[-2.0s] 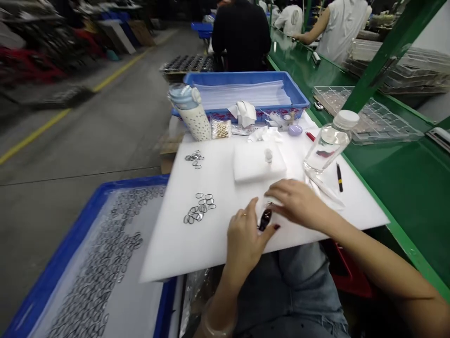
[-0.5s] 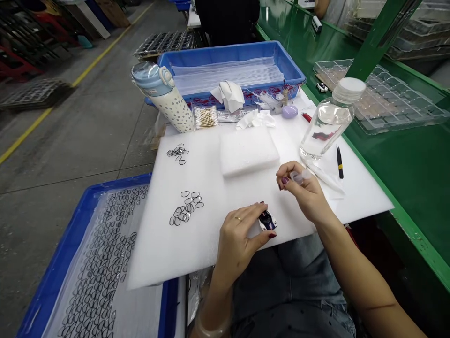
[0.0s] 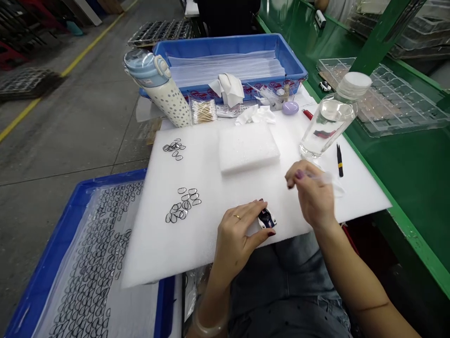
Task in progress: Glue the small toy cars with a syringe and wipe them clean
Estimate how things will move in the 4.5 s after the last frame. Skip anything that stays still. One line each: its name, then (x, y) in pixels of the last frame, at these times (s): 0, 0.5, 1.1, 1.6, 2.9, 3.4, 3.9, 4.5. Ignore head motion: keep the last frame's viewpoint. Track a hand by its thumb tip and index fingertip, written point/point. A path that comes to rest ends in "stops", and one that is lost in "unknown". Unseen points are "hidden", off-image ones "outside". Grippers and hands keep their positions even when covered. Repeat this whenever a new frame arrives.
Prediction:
black and white toy car: (266, 219) (265, 218) (265, 219) (266, 219) (263, 215) (259, 210) stops
clear glue syringe: (318, 178) (305, 196) (298, 202) (300, 205) (259, 143) stops
white wiping cloth: (330, 183) (330, 183) (330, 183) (330, 183) (305, 181) (322, 188) (352, 231) (282, 248)
small black-rimmed clear window piece: hidden hidden hidden hidden hidden hidden (189, 195) (261, 223)
left hand: (273, 228)/(268, 204) (271, 223)/(268, 210) (272, 224)/(268, 214) (272, 224)/(269, 210) (265, 221)/(267, 206) (244, 214)/(249, 206) (187, 204)/(198, 200) (259, 224)/(263, 215)
right hand: (288, 171)/(286, 186) (356, 168)/(303, 217) (340, 177)/(297, 219) (350, 181)/(301, 222) (313, 160)/(313, 175) (327, 162)/(326, 175) (371, 190)/(360, 216) (264, 221)/(263, 228)

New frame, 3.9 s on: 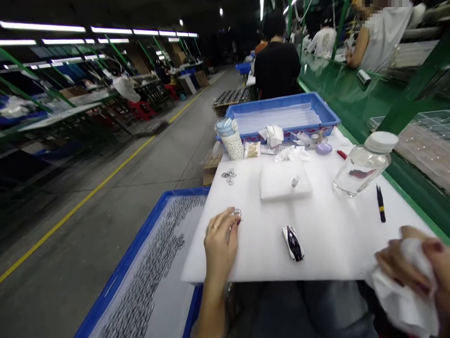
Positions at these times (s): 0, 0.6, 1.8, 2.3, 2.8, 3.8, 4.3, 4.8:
white wiping cloth: (402, 291) (313, 282) (284, 251) (286, 250) (312, 240) (310, 245) (313, 245) (341, 227)
small black-rimmed clear window piece: (237, 213) (293, 249) (275, 248) (278, 248) (285, 238) (289, 236) hidden hidden
left hand: (235, 220)/(242, 219) (291, 250)/(296, 243) (280, 249)/(278, 242) (281, 248)/(279, 243) (286, 247)/(285, 239) (288, 246)/(290, 233) (290, 250)/(296, 228) (291, 248)/(288, 231)
right hand: (413, 240)/(408, 271) (297, 246)/(295, 256) (291, 260)/(280, 250) (292, 263)/(283, 254) (315, 239)/(306, 240) (301, 242)/(299, 244) (306, 241)/(301, 242) (323, 236)/(314, 224)

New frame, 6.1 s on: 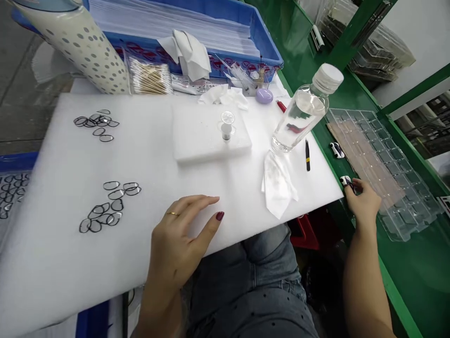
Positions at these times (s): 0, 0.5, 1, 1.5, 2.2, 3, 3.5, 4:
black and white toy car: (350, 185) (362, 197) stops
black and white toy car: (337, 149) (343, 149) (212, 219) (231, 215) (226, 213) (228, 214) (229, 213) (232, 219)
clear glue syringe: (226, 128) (226, 128) (226, 128) (226, 135) (270, 192) (270, 199) (287, 194) (244, 120)
left hand: (220, 212)/(220, 202) (219, 211)/(220, 201) (216, 209)/(207, 189) (233, 230)/(238, 206) (236, 220)/(229, 202) (238, 219)/(229, 201) (239, 222)/(230, 201) (238, 231)/(231, 205)
right hand: (349, 183)/(353, 178) (342, 154)/(348, 146) (230, 216)/(214, 210) (218, 139)/(221, 146) (312, 168)/(270, 211) (309, 179)/(269, 219) unknown

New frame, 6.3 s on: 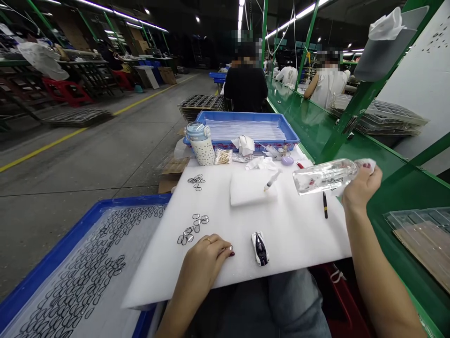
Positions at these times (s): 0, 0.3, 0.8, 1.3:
white wiping cloth: hidden (327, 152) (275, 233) (258, 245)
small black-rimmed clear window piece: (231, 249) (239, 243) (241, 239) (244, 243)
left hand: (228, 247)/(231, 251) (241, 245)/(241, 242) (242, 238)/(245, 237) (243, 241)/(244, 240)

